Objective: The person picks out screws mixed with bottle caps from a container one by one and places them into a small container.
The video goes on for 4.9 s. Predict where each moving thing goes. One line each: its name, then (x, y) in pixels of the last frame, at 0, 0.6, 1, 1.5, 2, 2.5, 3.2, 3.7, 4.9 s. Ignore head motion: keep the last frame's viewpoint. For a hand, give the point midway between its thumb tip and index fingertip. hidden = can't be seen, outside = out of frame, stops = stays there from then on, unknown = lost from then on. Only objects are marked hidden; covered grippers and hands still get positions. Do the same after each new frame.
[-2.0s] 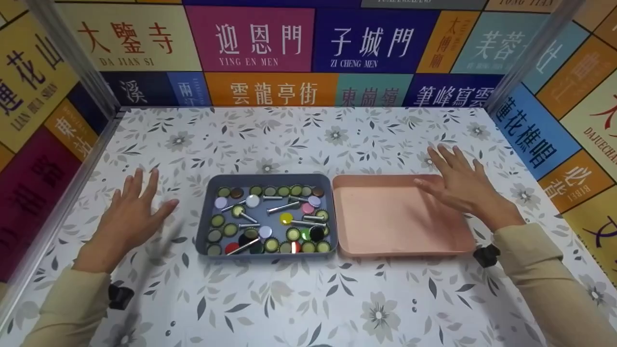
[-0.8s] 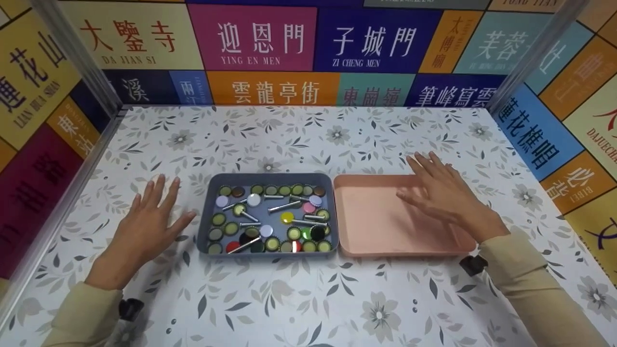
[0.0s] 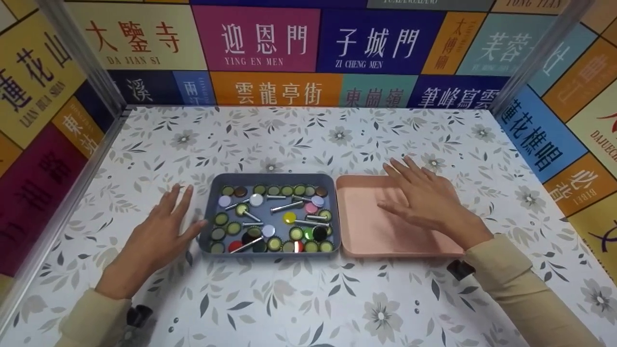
left hand: (206, 201) (214, 206) (219, 210) (221, 215) (222, 220) stops

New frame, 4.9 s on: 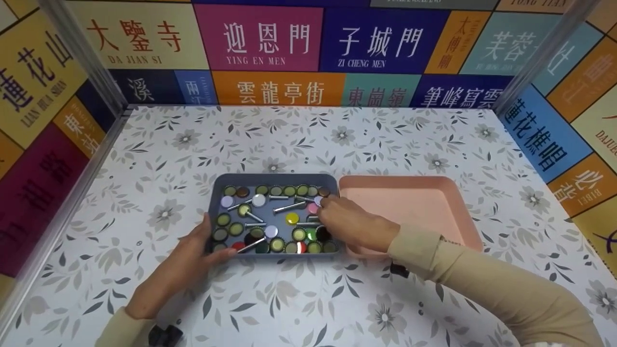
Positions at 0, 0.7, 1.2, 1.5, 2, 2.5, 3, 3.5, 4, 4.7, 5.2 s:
long silver screw: (311, 223) (311, 223) (312, 223) (312, 223) (314, 219) (321, 206) (329, 196) (343, 191) (351, 186) (356, 184) (357, 188)
right hand: (337, 218) (335, 214) (333, 214) (335, 214) (336, 205) (340, 193) (351, 187) (362, 183) (370, 179) (375, 179) (376, 182)

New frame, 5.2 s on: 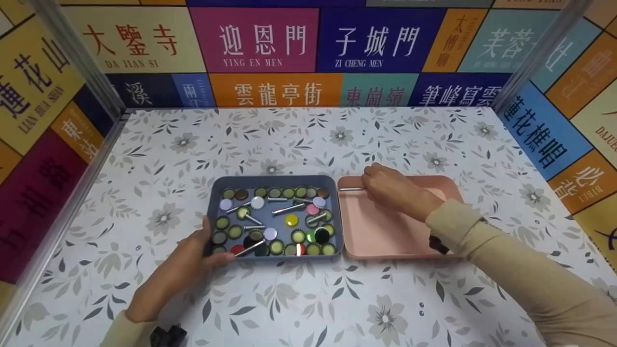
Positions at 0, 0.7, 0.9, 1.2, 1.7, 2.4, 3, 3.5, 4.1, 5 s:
right hand: (374, 182) (372, 186) (373, 184) (374, 185) (375, 186) (368, 185) (351, 187) (347, 189) (335, 199) (327, 207)

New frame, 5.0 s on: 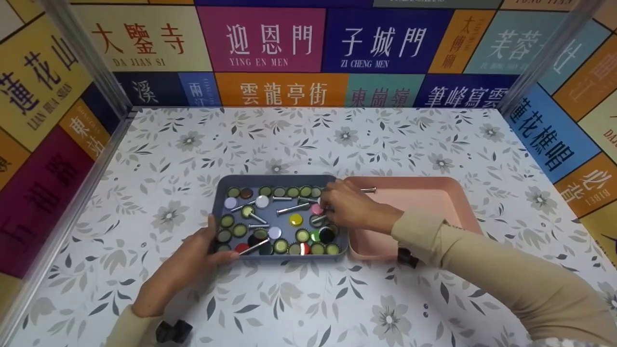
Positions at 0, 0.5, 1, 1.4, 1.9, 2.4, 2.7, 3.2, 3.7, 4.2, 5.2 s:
medium silver screw: (321, 218) (321, 217) (321, 217) (320, 218) (320, 218) (321, 212) (323, 211) (329, 206) (333, 201) (347, 193) (360, 194)
right hand: (332, 207) (332, 210) (333, 213) (332, 212) (333, 210) (333, 206) (335, 205) (339, 202) (344, 197) (356, 189) (371, 189)

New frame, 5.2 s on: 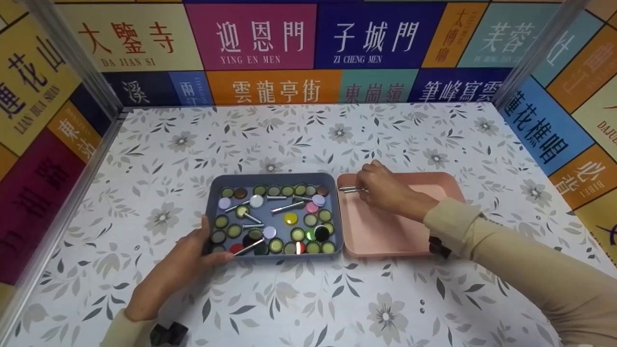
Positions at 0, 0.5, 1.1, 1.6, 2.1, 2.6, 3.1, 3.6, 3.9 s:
right hand: (366, 186) (362, 187) (353, 190) (363, 190) (361, 188) (361, 187) (351, 185) stops

